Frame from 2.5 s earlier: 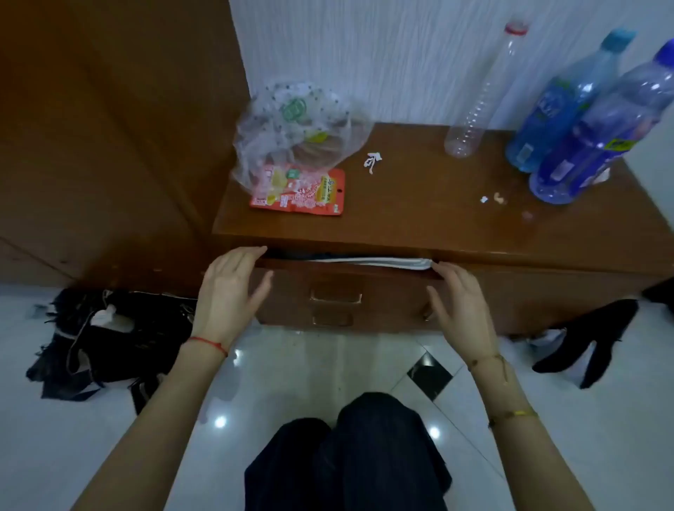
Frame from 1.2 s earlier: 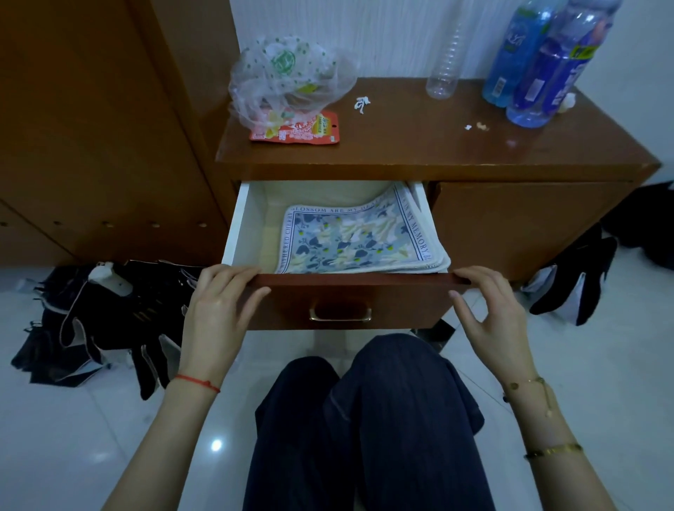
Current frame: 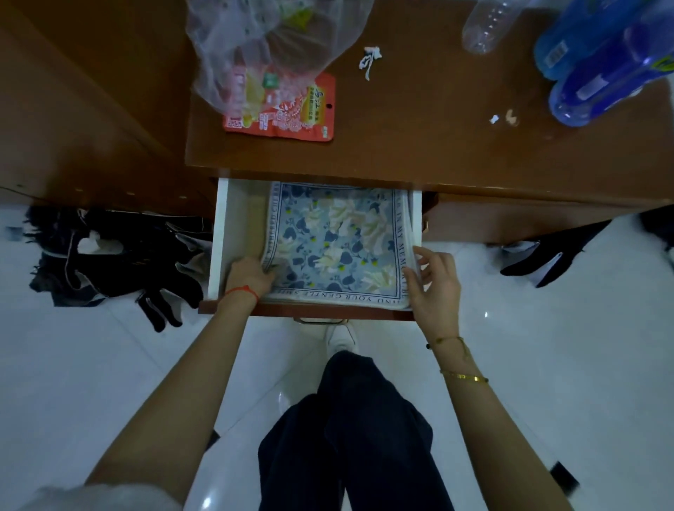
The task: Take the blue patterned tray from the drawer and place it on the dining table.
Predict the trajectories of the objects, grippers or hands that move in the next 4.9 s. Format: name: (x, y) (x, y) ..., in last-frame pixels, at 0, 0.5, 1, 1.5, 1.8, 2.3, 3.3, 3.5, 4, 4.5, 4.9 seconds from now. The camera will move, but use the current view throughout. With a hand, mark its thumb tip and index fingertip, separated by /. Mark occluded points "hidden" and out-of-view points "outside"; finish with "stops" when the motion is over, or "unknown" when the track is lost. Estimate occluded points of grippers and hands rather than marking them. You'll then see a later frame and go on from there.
blue floral patterned tray: (337, 242) (334, 255) (330, 268) (390, 279) (427, 285) (324, 280) outside outside outside outside hidden
left hand: (284, 266)/(263, 275) (268, 284)/(262, 272) (200, 411)/(189, 360) unknown
right hand: (409, 269)/(416, 249) (418, 282)/(421, 266) (488, 395)/(495, 372) unknown

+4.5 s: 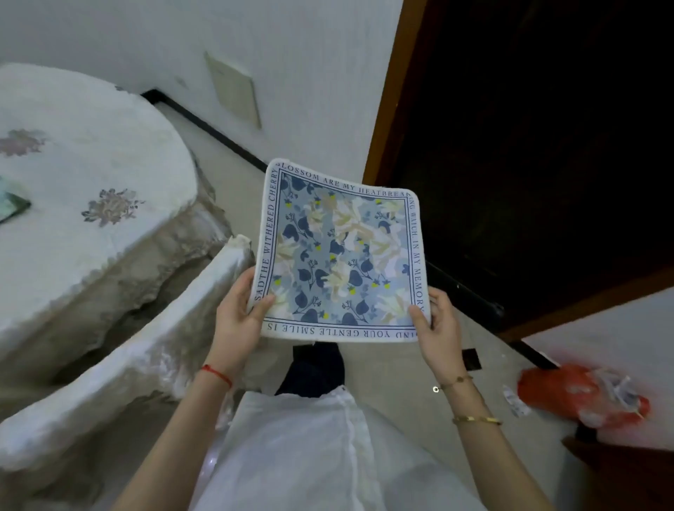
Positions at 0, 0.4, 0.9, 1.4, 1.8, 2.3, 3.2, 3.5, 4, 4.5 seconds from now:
blue floral patterned tray: (341, 255) (293, 141) (225, 94) (150, 93) (113, 144) (108, 191) (92, 202) stops
green tissue pack: (12, 200) (12, 200) (12, 200) (12, 200) (12, 200) (12, 200) (12, 200) (12, 200) (12, 200) outside
left hand: (273, 293)/(270, 268) (248, 167)/(238, 151) (213, 126)/(196, 117) (166, 118)/(143, 111) (120, 170)/(95, 166) (81, 224)/(59, 213) (52, 233)/(25, 235) (54, 234)/(26, 240) (23, 203)/(9, 200) (28, 187)/(12, 180)
right hand: (410, 307)/(417, 290) (360, 159)/(361, 146) (284, 82)/(279, 71) (200, 63)/(191, 54) (168, 110)/(159, 103) (169, 165)/(163, 156) (156, 176)/(153, 168) (159, 177)/(156, 168) (98, 155)/(84, 148) (65, 173)/(46, 163)

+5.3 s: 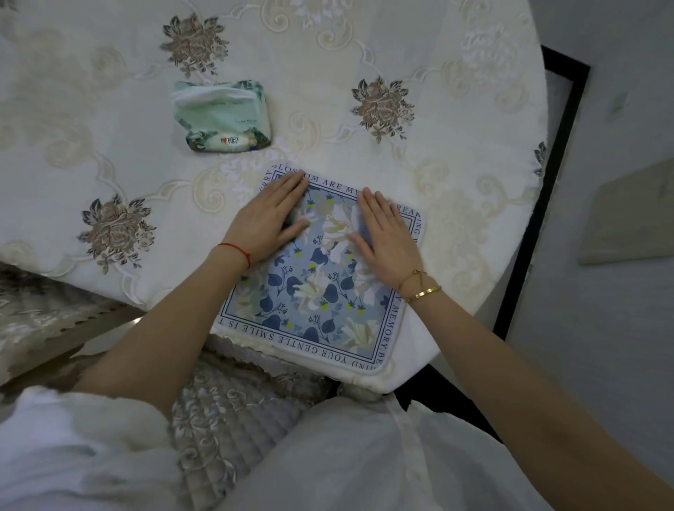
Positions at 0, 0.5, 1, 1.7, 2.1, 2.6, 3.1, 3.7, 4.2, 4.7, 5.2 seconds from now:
left hand: (308, 220)/(303, 179) (287, 267)/(283, 220) (259, 295)/(247, 251) (253, 337)/(237, 293) (277, 268)/(275, 227) (274, 238)/(273, 199) (299, 207)/(302, 172) (285, 253)/(284, 211) (263, 297)/(263, 252) (242, 326)/(239, 281) (247, 331)/(241, 280)
right hand: (352, 232)/(364, 194) (362, 281)/(376, 243) (383, 319)/(405, 281) (383, 357)/(395, 318) (351, 279)/(368, 249) (366, 258)/(389, 228) (350, 225)/(365, 194) (339, 268)/(362, 235) (342, 326)/(370, 291) (354, 361)/(380, 326) (359, 360)/(382, 326)

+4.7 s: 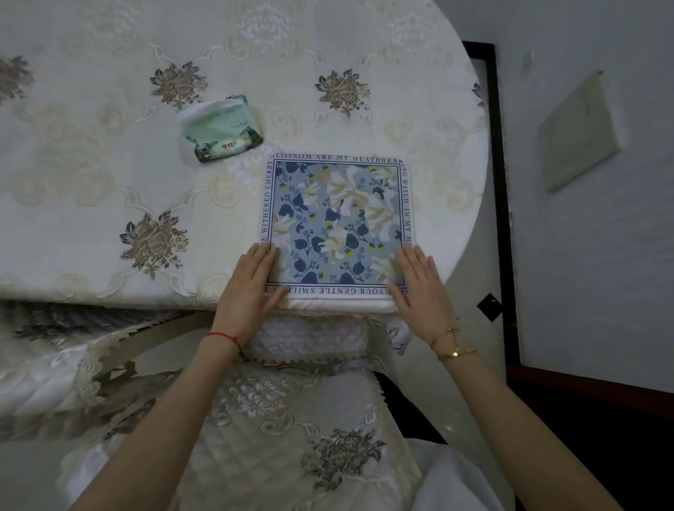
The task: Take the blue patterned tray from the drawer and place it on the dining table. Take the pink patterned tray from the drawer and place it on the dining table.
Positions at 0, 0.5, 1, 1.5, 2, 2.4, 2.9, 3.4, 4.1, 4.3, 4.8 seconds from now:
left hand: (286, 285)/(273, 246) (292, 287)/(274, 246) (307, 224)/(292, 188) (299, 196)/(295, 168) (296, 185)/(282, 153) (309, 246)/(297, 209) (293, 274)/(276, 236) (283, 291)/(268, 255) (306, 446)/(290, 420) outside outside
right hand: (390, 281)/(401, 249) (394, 282)/(403, 249) (347, 225)/(358, 191) (364, 197)/(368, 172) (372, 186)/(381, 157) (353, 241)/(361, 207) (377, 273)/(394, 240) (399, 289)/(408, 259) (440, 351)/(430, 327) (448, 395)/(429, 366) outside

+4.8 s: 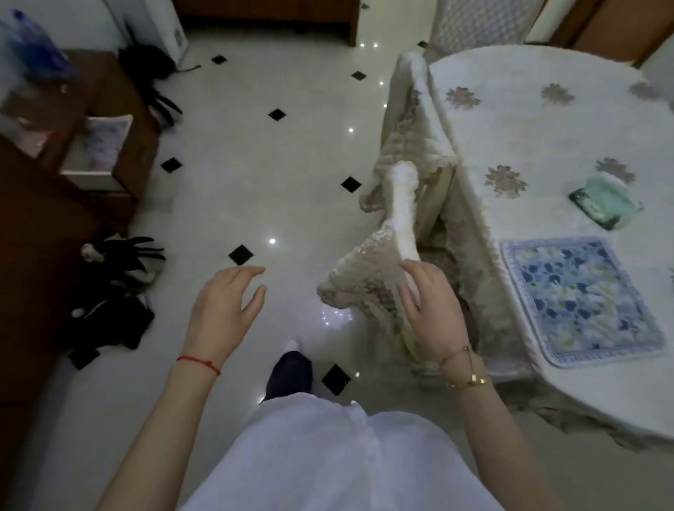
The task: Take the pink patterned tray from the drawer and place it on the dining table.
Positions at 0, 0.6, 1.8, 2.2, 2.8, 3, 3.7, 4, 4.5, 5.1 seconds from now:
pink floral patterned tray: (105, 144) (105, 144) (105, 144) (105, 144) (105, 144) (105, 144) (112, 140) (110, 138) (102, 120) (73, 52)
left hand: (261, 289)/(260, 274) (109, 173)/(108, 165) (41, 35)/(31, 33) outside (52, 102)/(46, 109) (78, 132)/(73, 137) (114, 159)/(116, 167) (110, 152)/(110, 160) (100, 131)/(98, 138) (57, 58)/(46, 55)
right hand: (402, 283)/(402, 265) (241, 159)/(242, 149) (117, 10)/(111, 6) outside (81, 62)/(80, 64) (96, 90)/(96, 92) (114, 109)/(108, 107) (114, 108)/(109, 106) (114, 90)/(108, 90) (105, 30)/(102, 30)

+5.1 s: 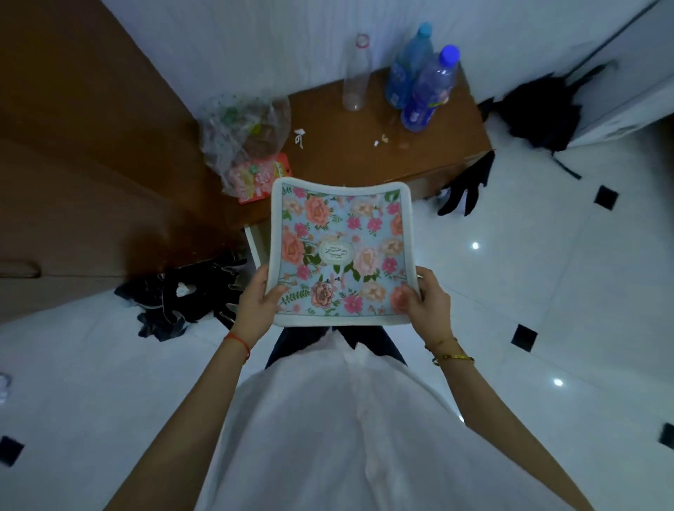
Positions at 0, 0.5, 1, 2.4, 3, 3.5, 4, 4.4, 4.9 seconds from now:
pink floral patterned tray: (340, 253) (409, 276) (551, 411) outside outside outside outside outside outside
left hand: (285, 284)/(284, 264) (331, 269)/(347, 249) (492, 343)/(523, 337) outside outside outside outside outside outside
right hand: (404, 288)/(407, 275) (445, 360)/(460, 349) (528, 509)/outside outside outside outside outside outside outside

